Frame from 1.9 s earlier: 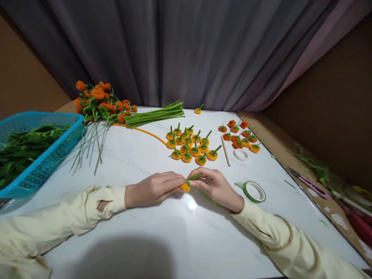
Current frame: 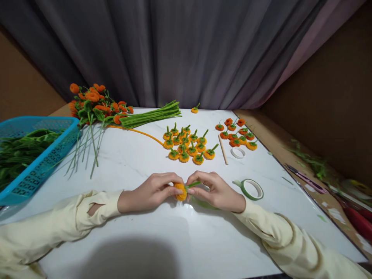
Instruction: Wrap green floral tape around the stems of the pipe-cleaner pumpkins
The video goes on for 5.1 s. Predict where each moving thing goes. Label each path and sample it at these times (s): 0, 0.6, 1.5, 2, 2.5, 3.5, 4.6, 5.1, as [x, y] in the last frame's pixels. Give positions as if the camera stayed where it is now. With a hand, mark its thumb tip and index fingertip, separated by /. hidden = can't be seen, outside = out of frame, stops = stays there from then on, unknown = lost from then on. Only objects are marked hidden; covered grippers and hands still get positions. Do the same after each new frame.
yellow-orange pipe-cleaner pumpkin: [181, 192] [179, 191] [180, 191] [176, 196] [176, 192] [172, 195] [176, 187] [177, 184]
strip of green floral tape: [203, 204] [205, 210] [207, 219] [217, 225] [209, 229] [207, 232] [198, 231] [199, 230]
left hand: [181, 188]/[183, 191] [183, 186]/[183, 190] [180, 197]/[185, 193] [187, 194]/[183, 197] [185, 185]/[179, 197] [174, 199]/[177, 202] [182, 181]/[179, 192] [182, 185]/[184, 180]
right hand: [187, 190]/[188, 190] [193, 193]/[186, 198] [184, 193]/[188, 196] [188, 197]/[186, 202] [187, 198]/[184, 195] [186, 199]/[182, 204] [186, 191]/[183, 192] [187, 190]/[185, 193]

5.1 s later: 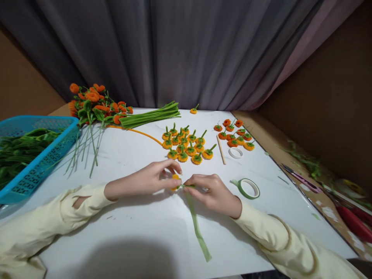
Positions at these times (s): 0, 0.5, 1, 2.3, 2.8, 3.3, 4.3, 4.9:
yellow-orange pipe-cleaner pumpkin: [176, 183] [173, 188] [173, 200] [176, 180] [178, 184] [178, 183] [178, 185] [178, 181]
strip of green floral tape: [196, 227] [198, 231] [200, 235] [206, 212] [205, 211] [205, 210] [204, 207] [205, 207]
left hand: [181, 183]/[182, 179] [179, 188]/[181, 192] [179, 191]/[180, 199] [182, 183]/[187, 179] [180, 179]/[185, 180] [177, 175]/[185, 175] [181, 179]/[182, 189] [178, 178]/[178, 186]
right hand: [185, 188]/[183, 192] [183, 193]/[183, 197] [185, 198]/[182, 199] [185, 184]/[181, 182] [184, 183]/[178, 180] [187, 182]/[179, 175] [184, 181]/[188, 179] [186, 182]/[183, 181]

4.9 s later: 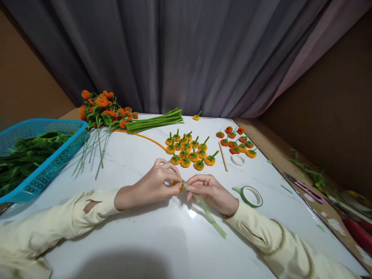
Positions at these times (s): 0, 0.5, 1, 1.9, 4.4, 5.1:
yellow-orange pipe-cleaner pumpkin: [181, 187] [179, 187] [179, 187] [186, 180] [186, 191] [189, 185]
strip of green floral tape: [208, 213] [208, 215] [206, 214] [212, 214] [223, 225] [225, 215]
left hand: [181, 183]/[181, 191] [185, 184]/[189, 185] [182, 176]/[179, 182] [184, 192]/[190, 179] unknown
right hand: [189, 187]/[186, 187] [188, 190]/[187, 189] [188, 187]/[187, 187] [192, 179]/[193, 186] [188, 186]/[192, 192] [193, 180]/[196, 186]

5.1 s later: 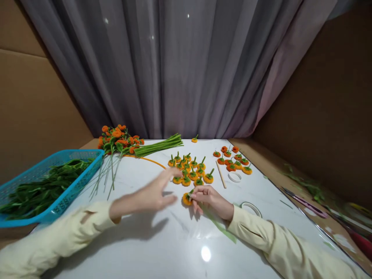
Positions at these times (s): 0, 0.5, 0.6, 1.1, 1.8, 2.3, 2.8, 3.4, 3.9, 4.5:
left hand: [181, 202]/[184, 178] [187, 201]/[191, 195] [186, 201]/[192, 193] [181, 199]/[189, 193] [182, 200]/[192, 195] [183, 202]/[192, 197] [183, 203]/[192, 199] [182, 204]/[192, 197] [182, 201]/[190, 198] [183, 202]/[189, 200]

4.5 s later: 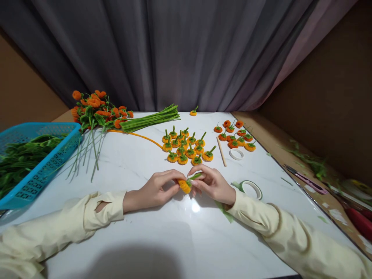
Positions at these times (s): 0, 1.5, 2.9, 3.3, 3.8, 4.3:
strip of green floral tape: [222, 208] [223, 210] [218, 211] [222, 214] [214, 213] [214, 214]
left hand: [179, 185]/[187, 183] [186, 178]/[186, 180] [187, 181]/[186, 185] stops
right hand: [190, 180]/[189, 177] [192, 181]/[193, 178] [192, 187]/[194, 187] [193, 188]/[195, 188] [191, 184]/[193, 186] [192, 186]/[194, 185]

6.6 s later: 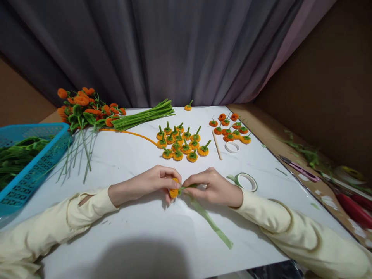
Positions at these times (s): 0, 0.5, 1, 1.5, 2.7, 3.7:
yellow-orange pipe-cleaner pumpkin: [175, 188] [176, 188] [173, 187] [172, 187] [171, 185] [165, 199]
strip of green floral tape: [208, 219] [194, 225] [195, 231] [179, 215] [220, 210] [217, 217]
left hand: [183, 186]/[182, 186] [184, 183]/[182, 186] [177, 190]/[180, 193] [180, 181]/[179, 194] [180, 178]/[177, 186] [176, 197]/[176, 197]
right hand: [185, 191]/[182, 192] [189, 188]/[182, 189] [184, 190]/[181, 193] [186, 186]/[180, 186] [191, 184]/[182, 183] [185, 191]/[178, 191]

